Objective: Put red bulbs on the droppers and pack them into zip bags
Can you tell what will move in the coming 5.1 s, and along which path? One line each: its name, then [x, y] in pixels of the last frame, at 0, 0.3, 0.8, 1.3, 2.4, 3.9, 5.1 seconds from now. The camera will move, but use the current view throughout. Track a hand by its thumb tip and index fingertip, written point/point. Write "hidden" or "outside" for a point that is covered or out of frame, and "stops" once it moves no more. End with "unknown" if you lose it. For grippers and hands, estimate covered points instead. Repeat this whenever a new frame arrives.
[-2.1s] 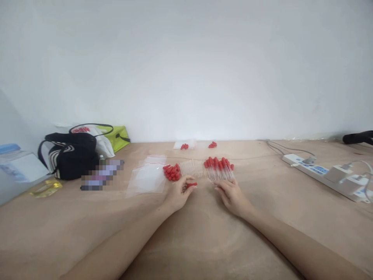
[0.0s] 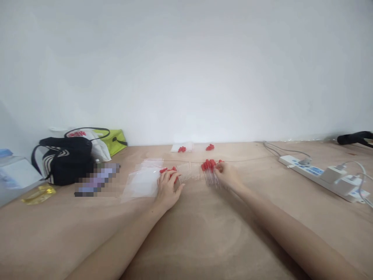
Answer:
red rubber bulb: hidden hidden [173, 179] [173, 177] [189, 189] [191, 198] hidden
clear glass dropper tube: hidden hidden hidden hidden [204, 190] [202, 198] hidden
left hand: [182, 184]/[182, 175] [179, 183]/[177, 174] [177, 181]/[175, 177] [177, 178]/[177, 178] [191, 190]/[192, 191] [198, 199]/[197, 202] [177, 181]/[176, 177]
right hand: [216, 171]/[214, 170] [213, 168]/[214, 167] [204, 173]/[204, 174] [204, 174]/[203, 176] [210, 191]/[211, 194] [205, 196]/[206, 203] [201, 169]/[202, 171]

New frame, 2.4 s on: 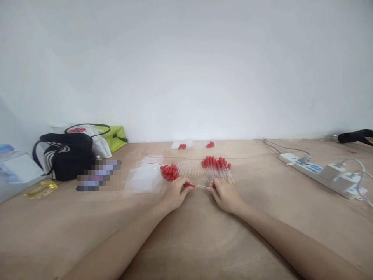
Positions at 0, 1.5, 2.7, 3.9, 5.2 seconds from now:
red rubber bulb: [189, 185] [191, 194] hidden hidden hidden
left hand: [191, 187]/[192, 188] [198, 195]/[197, 197] [177, 177]/[176, 174] [194, 193]/[192, 192] [197, 192]/[196, 195]
right hand: [210, 187]/[211, 191] [205, 192]/[205, 199] [201, 166]/[202, 168] [216, 188]/[218, 189] [210, 190]/[210, 194]

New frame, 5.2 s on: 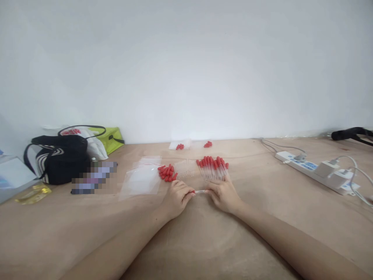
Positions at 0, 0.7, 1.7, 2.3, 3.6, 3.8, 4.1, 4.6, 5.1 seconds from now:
red rubber bulb: hidden hidden hidden hidden [188, 186] [189, 189] [190, 190] [191, 192] [191, 194]
left hand: [194, 193]/[194, 196] [195, 196]/[194, 198] [173, 180]/[170, 179] [176, 179]/[173, 178] [190, 188]/[191, 190] [191, 189]/[192, 190] [191, 190]/[194, 193] [193, 194]/[194, 195] [193, 195]/[196, 197]
right hand: [208, 190]/[208, 194] [203, 192]/[206, 200] [201, 164]/[203, 166] [196, 167]/[197, 169] [208, 190]/[202, 191] [208, 191]/[201, 191] [208, 192]/[202, 192] [211, 192]/[203, 194] [204, 193]/[201, 198]

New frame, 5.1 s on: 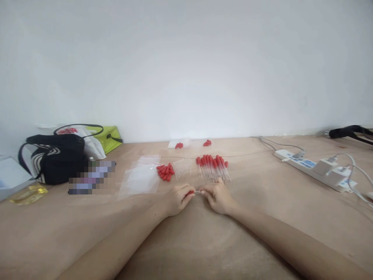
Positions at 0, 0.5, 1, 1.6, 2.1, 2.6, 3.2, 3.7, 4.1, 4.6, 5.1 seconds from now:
red rubber bulb: [191, 193] [197, 172] [212, 159] hidden hidden hidden hidden hidden hidden hidden hidden
clear glass dropper tube: [199, 192] [205, 178] hidden hidden hidden hidden hidden hidden hidden hidden hidden
red rubber bulb: hidden hidden hidden hidden [188, 190] [191, 187] [192, 194] [190, 195] [191, 198] [203, 167] [218, 161]
clear glass dropper tube: hidden hidden hidden hidden [199, 165] [202, 187] [201, 193] [201, 194] [200, 196] [210, 174] hidden
left hand: [193, 194]/[195, 196] [184, 183]/[187, 175] [174, 178]/[170, 176] [169, 177]/[168, 178] [186, 190]/[188, 192] [192, 189]/[193, 190] [194, 194]/[196, 198] [195, 197]/[195, 199] [194, 198]/[195, 201] [182, 183]/[183, 177] [169, 176]/[169, 173]
right hand: [203, 191]/[200, 197] [208, 179]/[207, 183] [214, 163]/[214, 164] [192, 168]/[192, 166] [206, 172]/[202, 171] [210, 189]/[206, 191] [208, 192]/[203, 194] [208, 194]/[206, 198] [204, 194]/[204, 201] [211, 175]/[211, 180] [218, 164]/[217, 163]

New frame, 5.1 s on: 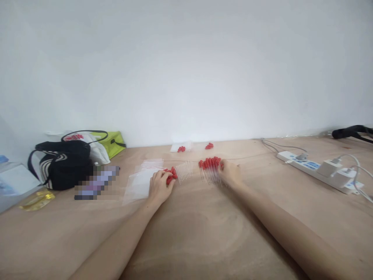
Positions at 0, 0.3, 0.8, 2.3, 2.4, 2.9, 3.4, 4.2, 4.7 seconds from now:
red rubber bulb: hidden hidden hidden [165, 174] [165, 174] [196, 188] [196, 191] [196, 199] [221, 169]
clear glass dropper tube: hidden hidden hidden [217, 184] [216, 183] [207, 186] [205, 192] [205, 197] [226, 177]
left hand: [173, 180]/[173, 177] [173, 180]/[173, 176] [172, 179]/[172, 173] [165, 176]/[167, 170] [167, 176]/[169, 169] [196, 191]/[201, 188] [197, 192]/[199, 194] [200, 199]/[201, 200] [183, 183]/[184, 176]
right hand: [221, 167]/[220, 165] [222, 168]/[221, 167] [211, 169]/[211, 171] [222, 187]/[221, 189] [221, 186]/[220, 189] [215, 190]/[210, 190] [211, 193]/[206, 196] [209, 195]/[208, 202] [223, 177]/[220, 179]

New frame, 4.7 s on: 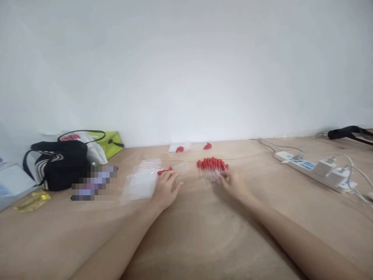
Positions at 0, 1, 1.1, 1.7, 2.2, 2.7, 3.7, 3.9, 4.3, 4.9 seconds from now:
glass dropper with red bulb: hidden hidden [198, 175] [198, 175] [194, 176] [213, 165] hidden hidden hidden hidden
red rubber bulb: hidden hidden hidden hidden hidden hidden [165, 179] [185, 186] [185, 191] [188, 186]
clear glass dropper tube: hidden hidden hidden hidden hidden hidden [193, 175] [202, 190] [202, 193] [198, 186]
left hand: [180, 183]/[182, 177] [169, 181]/[169, 175] [169, 181]/[169, 175] [180, 186]/[180, 187] [172, 181]/[171, 179] [171, 182]/[170, 178] [169, 178]/[169, 178] [179, 188]/[180, 188] [187, 191]/[186, 192] [189, 187]/[192, 187]
right hand: [220, 177]/[218, 179] [224, 169]/[223, 167] [225, 169]/[223, 167] [192, 185]/[199, 189] [195, 177]/[200, 184] [207, 164]/[211, 167] [197, 177]/[199, 178] [212, 192]/[216, 195] [209, 195]/[212, 194] [204, 186]/[206, 190]

